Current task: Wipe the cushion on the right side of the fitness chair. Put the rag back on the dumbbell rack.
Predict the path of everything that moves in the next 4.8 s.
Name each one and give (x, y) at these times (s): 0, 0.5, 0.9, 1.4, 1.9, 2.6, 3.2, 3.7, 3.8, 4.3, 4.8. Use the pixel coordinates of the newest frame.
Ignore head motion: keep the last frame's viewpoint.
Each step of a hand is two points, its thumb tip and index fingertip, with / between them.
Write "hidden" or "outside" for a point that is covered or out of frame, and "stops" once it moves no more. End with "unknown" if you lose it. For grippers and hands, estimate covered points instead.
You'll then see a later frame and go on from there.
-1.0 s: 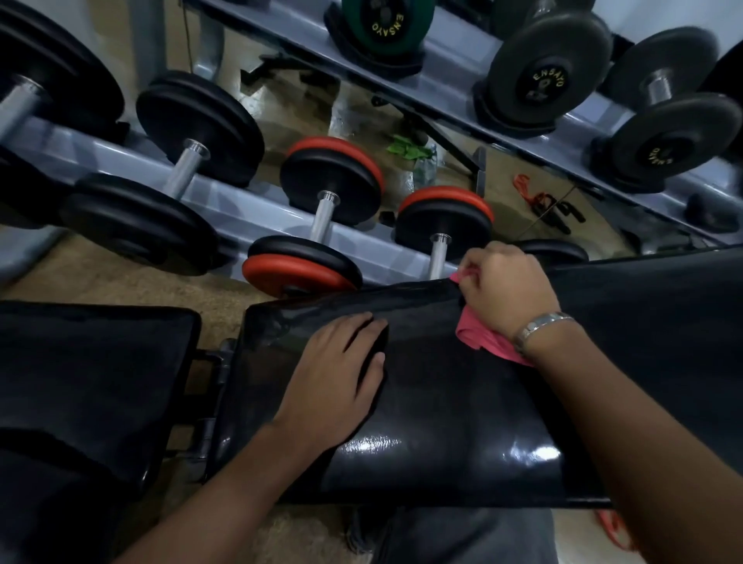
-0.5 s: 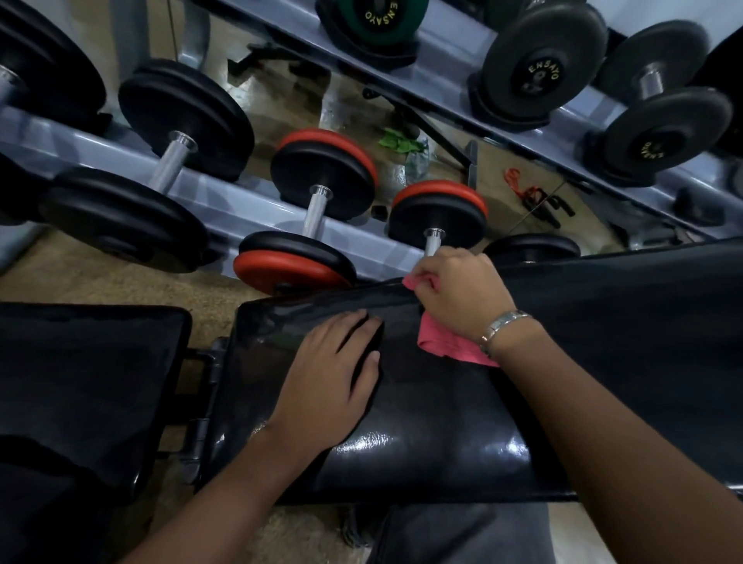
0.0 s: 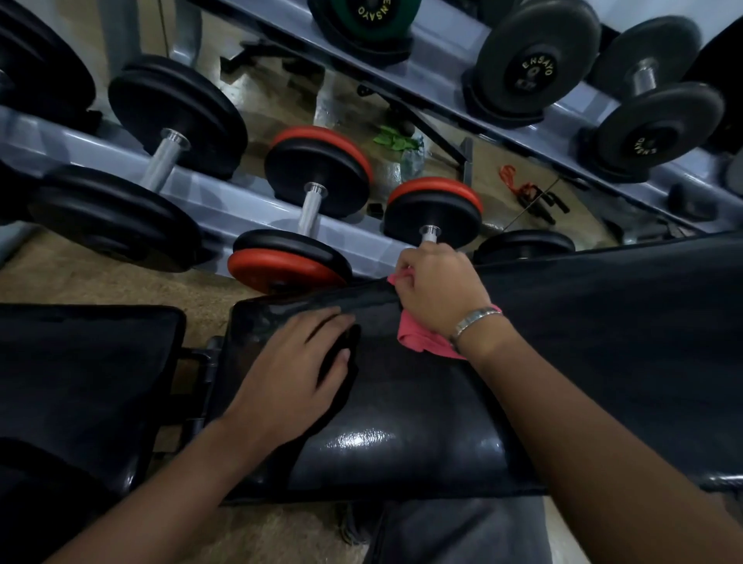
pink cleaning rag: (425, 326) (421, 336) (417, 332) (376, 329) (342, 342) (286, 342) (246, 362) (223, 368) (228, 354) (275, 307) (422, 138)
left hand: (342, 352)/(348, 320) (327, 359)/(330, 326) (326, 357)/(329, 325) (300, 366)/(302, 326) (278, 361)/(287, 320) (209, 370)/(200, 383) (164, 384)/(152, 391) (170, 338)/(172, 344) (180, 323)/(195, 319) (267, 288)/(272, 265) (450, 55)/(424, 66)
right hand: (405, 275)/(401, 275) (396, 282)/(388, 286) (390, 280)/(384, 287) (352, 280)/(347, 284) (319, 300)/(312, 299) (256, 303)/(258, 303) (198, 335)/(206, 338) (197, 325)/(166, 317) (203, 314)/(185, 293) (269, 250)/(275, 229) outside/(456, 6)

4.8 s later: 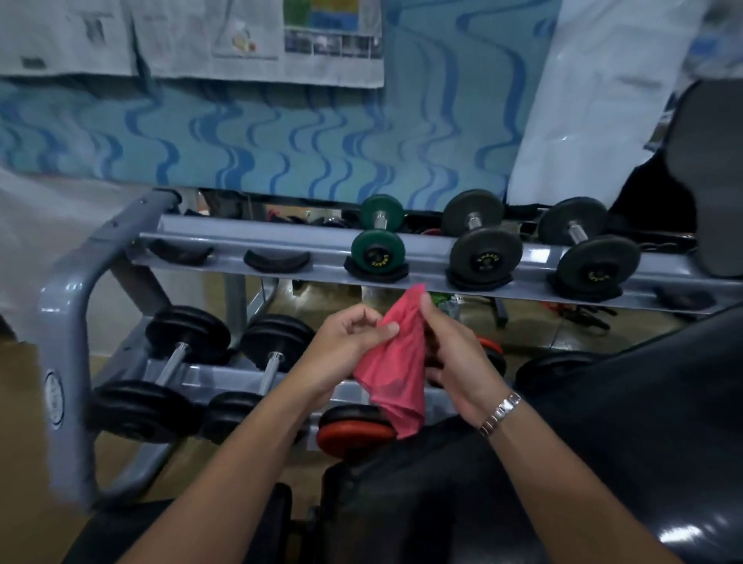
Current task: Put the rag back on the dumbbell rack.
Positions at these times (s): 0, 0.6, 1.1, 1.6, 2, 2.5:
pink cleaning rag: (397, 361) (397, 330) (429, 303) (404, 285) (384, 224) (382, 247)
left hand: (399, 327)/(391, 333) (415, 291)/(407, 277) (380, 262)/(389, 245) (385, 267)/(390, 274) (360, 198)/(361, 196) (351, 232)/(363, 231)
right hand: (418, 298)/(396, 313) (432, 285)/(444, 294) (439, 265)/(428, 259) (433, 240)/(402, 258) (409, 204)/(403, 207) (411, 233)/(408, 240)

